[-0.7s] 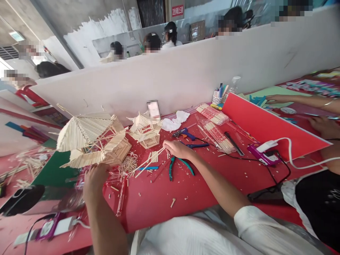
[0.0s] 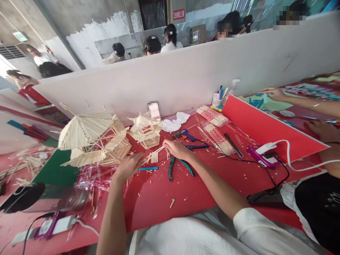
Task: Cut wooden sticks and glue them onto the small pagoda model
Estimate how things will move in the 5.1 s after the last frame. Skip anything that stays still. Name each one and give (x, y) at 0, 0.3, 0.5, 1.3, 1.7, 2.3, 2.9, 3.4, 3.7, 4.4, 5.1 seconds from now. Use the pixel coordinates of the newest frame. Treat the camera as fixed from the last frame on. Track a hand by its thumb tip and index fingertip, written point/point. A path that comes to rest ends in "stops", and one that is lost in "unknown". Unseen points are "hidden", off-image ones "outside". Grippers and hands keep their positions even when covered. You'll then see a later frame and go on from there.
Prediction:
long wooden stick: (153, 154) (156, 149) (157, 147) (159, 146) (157, 142) (168, 137) (157, 138) (157, 140) (159, 139) stops
long wooden stick: (151, 158) (157, 150) (158, 148) (162, 156) (157, 161) stops
left hand: (144, 159)/(146, 156) (146, 158)/(147, 158) (147, 155)/(148, 157) (148, 155)/(149, 155) (149, 154)/(150, 154) (153, 156)/(155, 153) (148, 157)/(149, 155) (148, 157)/(150, 155) (146, 159)/(148, 156) (144, 159)/(146, 158) (158, 154)/(159, 154)
right hand: (164, 146)/(166, 150) (166, 141)/(167, 146) (165, 141)/(166, 142) (167, 144)/(165, 143) (163, 146)/(161, 144) (164, 141)/(164, 144) (161, 152)/(163, 155) (159, 153)/(161, 154) (158, 152)/(160, 153) (159, 152)/(161, 149) (157, 151)/(157, 148)

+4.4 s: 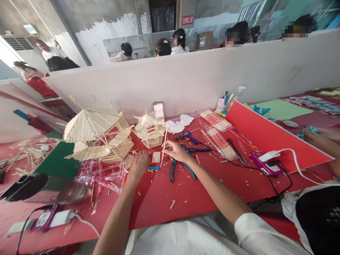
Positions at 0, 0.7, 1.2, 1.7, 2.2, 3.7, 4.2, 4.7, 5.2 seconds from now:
blue-handled cutters: (193, 150) (193, 150) (193, 150) (193, 150) (193, 150) hidden (167, 156) (170, 162) (167, 165)
left hand: (146, 158)/(148, 157) (161, 154)/(161, 154) (164, 157)/(160, 155) (164, 156)/(164, 157) (162, 156)/(159, 159) (164, 158)/(162, 159) (165, 160)/(163, 160) (169, 162)/(166, 163) (167, 161)/(164, 164)
right hand: (162, 151)/(164, 149) (161, 150)/(161, 148) (160, 151)/(162, 152) (160, 151)/(160, 149) (172, 143)/(172, 142) unknown

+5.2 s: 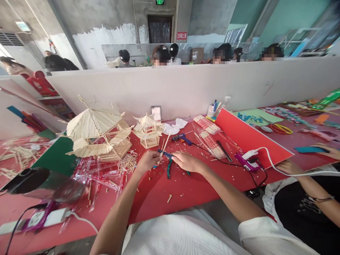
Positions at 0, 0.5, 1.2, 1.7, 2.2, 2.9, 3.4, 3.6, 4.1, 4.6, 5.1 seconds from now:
blue-handled cutters: (169, 155) (168, 156) (175, 152) (178, 148) (176, 153) (175, 152) (182, 149) (186, 151) (190, 151) stops
long wooden stick: (167, 141) (167, 141) (176, 140) (174, 140) (171, 140) (173, 141) (153, 144) (155, 146) (163, 143) (169, 137) (164, 137)
left hand: (165, 159)/(162, 162) (162, 158)/(161, 162) (163, 154)/(163, 156) (149, 154)/(147, 154) (165, 156)/(168, 147) (168, 154)/(170, 150) (146, 153)/(152, 150) (147, 153)/(153, 152) (154, 154)/(160, 154) (144, 149)/(151, 145) (144, 147)/(149, 140)
right hand: (172, 157)/(170, 159) (171, 157)/(170, 160) (176, 154)/(177, 158) (177, 151)/(179, 155) (174, 155)/(176, 156) (174, 154)/(179, 155) (181, 153)/(185, 147) (179, 154)/(183, 149) (160, 144)/(159, 146) (161, 138)/(159, 144) (158, 138)/(156, 138)

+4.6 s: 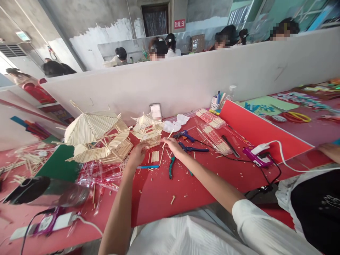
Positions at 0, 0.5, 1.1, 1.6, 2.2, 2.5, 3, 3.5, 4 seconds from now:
long wooden stick: (169, 136) (165, 136) (171, 134) (166, 140) (164, 141) stops
left hand: (145, 150)/(151, 145) (145, 148)/(150, 140) (147, 155)/(147, 153) (149, 158)/(150, 155) (150, 153)/(151, 154) (158, 152)/(158, 153) (162, 153)/(160, 152) (163, 151)/(160, 151) (148, 156)/(148, 153)
right hand: (162, 138)/(159, 144) (158, 138)/(156, 138) (165, 139)/(162, 138) (162, 147)/(161, 148) (160, 151)/(158, 147) (159, 151)/(158, 148) (159, 150)/(161, 151) (158, 150)/(161, 150) (160, 149)/(160, 148)

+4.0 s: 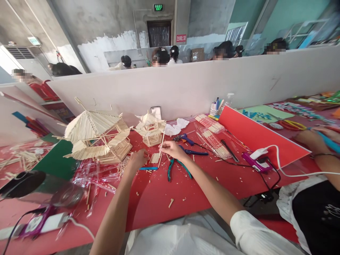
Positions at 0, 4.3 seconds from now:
right hand: (159, 150)/(159, 149) (167, 155)/(166, 154)

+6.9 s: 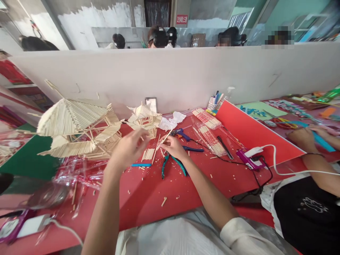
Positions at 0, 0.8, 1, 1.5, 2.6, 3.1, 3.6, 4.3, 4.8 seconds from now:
blue-handled cutters: (191, 149) (191, 149) (191, 149) (191, 149) (191, 149) (182, 151) (173, 147) (163, 148) (162, 150)
long wooden stick: (165, 138) (166, 138) (165, 138) (163, 139) (156, 138) stops
right hand: (158, 145)/(161, 142) (158, 145)/(160, 143) (159, 143)/(159, 142) (157, 145)/(158, 145) (176, 159)/(181, 145) (179, 156)/(185, 145) (175, 149)/(173, 145) (166, 147)/(166, 152) (164, 149)/(167, 153)

